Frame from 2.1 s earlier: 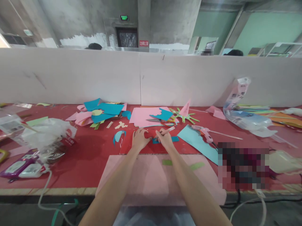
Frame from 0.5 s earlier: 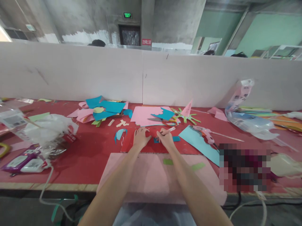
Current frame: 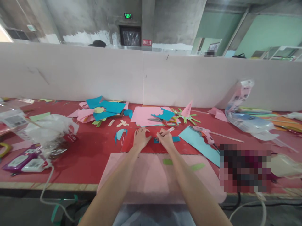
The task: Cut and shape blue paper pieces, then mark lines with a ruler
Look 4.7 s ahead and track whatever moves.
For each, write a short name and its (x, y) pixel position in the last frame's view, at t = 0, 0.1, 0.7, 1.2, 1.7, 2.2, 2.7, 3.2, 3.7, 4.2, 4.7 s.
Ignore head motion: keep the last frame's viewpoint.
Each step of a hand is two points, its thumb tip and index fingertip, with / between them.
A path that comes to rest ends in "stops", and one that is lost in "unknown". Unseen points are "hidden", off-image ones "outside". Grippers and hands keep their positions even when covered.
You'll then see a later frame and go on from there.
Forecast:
left hand: (150, 136)/(149, 133) (150, 136)/(149, 133) (150, 136)/(151, 135) (151, 136)/(152, 135) (151, 136)/(152, 136) (150, 135)/(151, 136) (150, 134)/(151, 134) (151, 136)/(152, 136) (151, 135)/(151, 136) (148, 131)/(149, 131) (148, 129)/(146, 129)

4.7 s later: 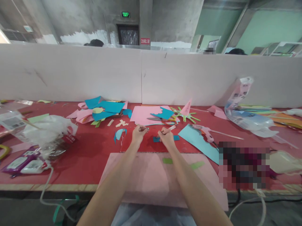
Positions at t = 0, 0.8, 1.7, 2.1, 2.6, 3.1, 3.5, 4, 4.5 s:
left hand: (147, 129)/(145, 129) (142, 128)/(141, 125) (136, 125)/(141, 130) (137, 127)/(141, 130) (139, 126)/(140, 127) stops

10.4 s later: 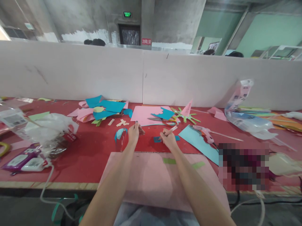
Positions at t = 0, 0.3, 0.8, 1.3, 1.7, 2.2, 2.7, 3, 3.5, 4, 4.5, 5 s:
left hand: (138, 121)/(141, 128) (138, 121)/(141, 128) (138, 121)/(141, 128) (138, 120)/(141, 132) (138, 120)/(135, 131) (141, 122)/(136, 130) (139, 120)/(139, 130) (138, 120)/(141, 132) (139, 123)/(135, 131) stops

